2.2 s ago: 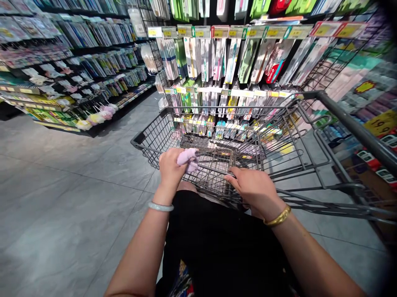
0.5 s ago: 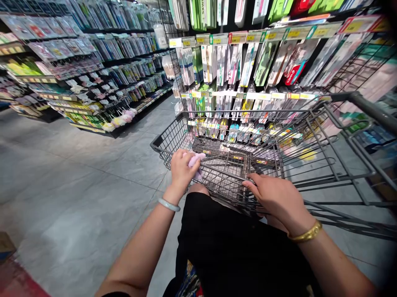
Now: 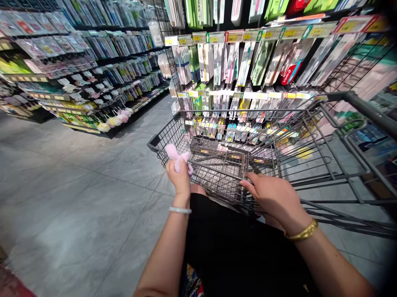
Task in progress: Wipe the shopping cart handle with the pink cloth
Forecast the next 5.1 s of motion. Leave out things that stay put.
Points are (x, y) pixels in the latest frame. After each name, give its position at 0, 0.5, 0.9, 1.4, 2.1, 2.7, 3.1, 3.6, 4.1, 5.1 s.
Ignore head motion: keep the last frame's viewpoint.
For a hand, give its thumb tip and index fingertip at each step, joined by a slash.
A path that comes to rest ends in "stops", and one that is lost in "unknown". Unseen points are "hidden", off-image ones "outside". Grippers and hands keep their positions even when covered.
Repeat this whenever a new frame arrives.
pink cloth: (179, 158) (192, 168) (201, 175) (240, 197) (238, 197) (262, 188) (268, 196) (286, 203) (365, 225) outside
gray wire shopping cart: (256, 158) (257, 157) (254, 157) (255, 157) (257, 159) (256, 161) (250, 156) (255, 155) (268, 153) (278, 155)
right hand: (242, 182)/(252, 180) (242, 181)/(250, 177) (243, 180)/(252, 181) (243, 179)/(251, 180) (245, 180)/(246, 172) (251, 206)/(242, 201) (259, 211)/(250, 208) (282, 222)/(271, 219) (335, 242)/(321, 235) outside

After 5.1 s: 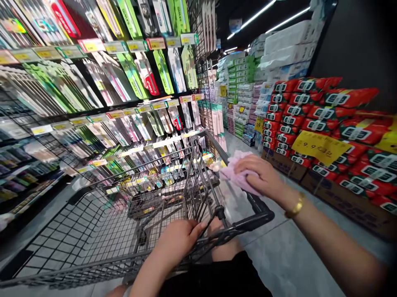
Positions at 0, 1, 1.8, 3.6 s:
pink cloth: (241, 171) (225, 166) (221, 175) (186, 175)
gray wire shopping cart: (155, 210) (150, 220) (149, 218) (154, 228)
left hand: (206, 222)/(198, 239) (240, 215)/(219, 220) (236, 213)/(223, 215) (236, 218)/(230, 227)
right hand: (247, 177)/(237, 177) (226, 174)/(220, 168) (222, 182)/(215, 181) (191, 180)/(190, 185)

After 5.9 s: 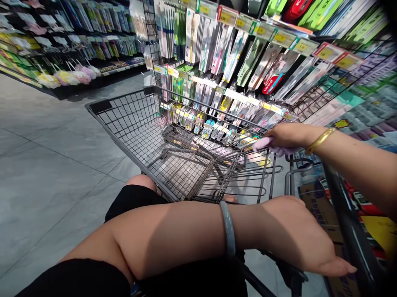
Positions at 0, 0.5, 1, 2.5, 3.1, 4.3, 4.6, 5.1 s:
pink cloth: (272, 145) (270, 135) (273, 135) hidden outside outside outside outside
gray wire shopping cart: (203, 163) (203, 163) (203, 162) (212, 176) (231, 176) (295, 195) (286, 193) (287, 187)
left hand: (357, 279)/(305, 260) (358, 278)/(308, 258) (359, 279)/(308, 260) (235, 229)/(215, 232) (246, 232)/(230, 231) outside outside outside
right hand: (269, 147)/(269, 146) (274, 138)/(270, 138) (276, 136)/(273, 139) unknown

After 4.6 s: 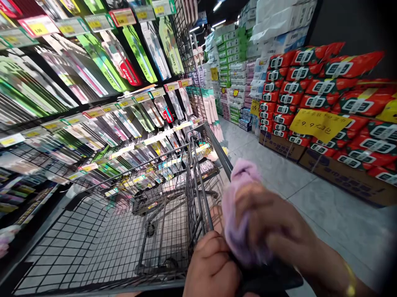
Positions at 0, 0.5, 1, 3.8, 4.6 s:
pink cloth: (243, 210) (231, 184) (231, 187) (203, 150) (209, 144)
gray wire shopping cart: (155, 221) (150, 219) (149, 223) (141, 241) (140, 244)
left hand: (250, 285)/(240, 284) (255, 290)/(238, 279) outside/(236, 287) outside (253, 284)/(231, 294)
right hand: (253, 228)/(257, 245) (236, 202)/(230, 191) (242, 194)/(236, 192) (203, 147)/(204, 150) (212, 133)/(211, 133)

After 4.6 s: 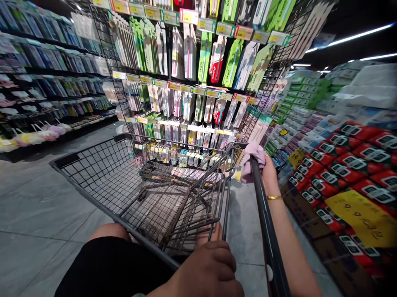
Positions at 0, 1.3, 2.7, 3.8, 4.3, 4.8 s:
pink cloth: (252, 162) (260, 217) (271, 235) (210, 226) (214, 236) (188, 221)
gray wire shopping cart: (171, 198) (177, 194) (171, 189) (175, 188) (175, 188) (183, 191)
left hand: outside/(223, 296) outside (185, 211)/(167, 222) (211, 284)/(213, 220) (214, 242)/(217, 230) (190, 211)/(184, 215)
right hand: (263, 154)/(260, 154) (268, 239)/(256, 227) (234, 249)/(228, 239) (220, 230)/(217, 208) (216, 238)/(214, 212) (198, 216)/(199, 215)

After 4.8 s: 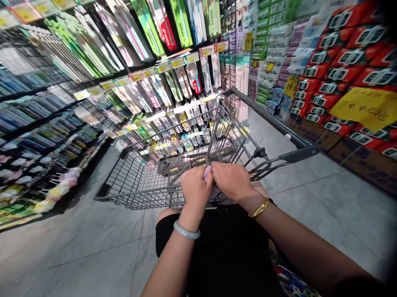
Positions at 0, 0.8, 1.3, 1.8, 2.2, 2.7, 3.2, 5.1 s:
pink cloth: (209, 177) (195, 187) (200, 185) (194, 185) (191, 182) (197, 179) (183, 178) (195, 170)
gray wire shopping cart: (195, 161) (193, 160) (191, 162) (192, 162) (196, 156) (198, 152) stops
left hand: (206, 170)/(204, 175) (193, 171)/(191, 176) (199, 168)/(197, 171) (193, 166)/(192, 169) (188, 165)/(187, 169) (195, 160)/(195, 164) (177, 165)/(179, 171) (194, 172)/(196, 160)
right hand: (214, 169)/(216, 170) (227, 157)/(236, 162) (240, 149)/(246, 156) (232, 146)/(237, 150) (204, 156)/(212, 160) (204, 156)/(210, 159) (203, 156)/(208, 160) unknown

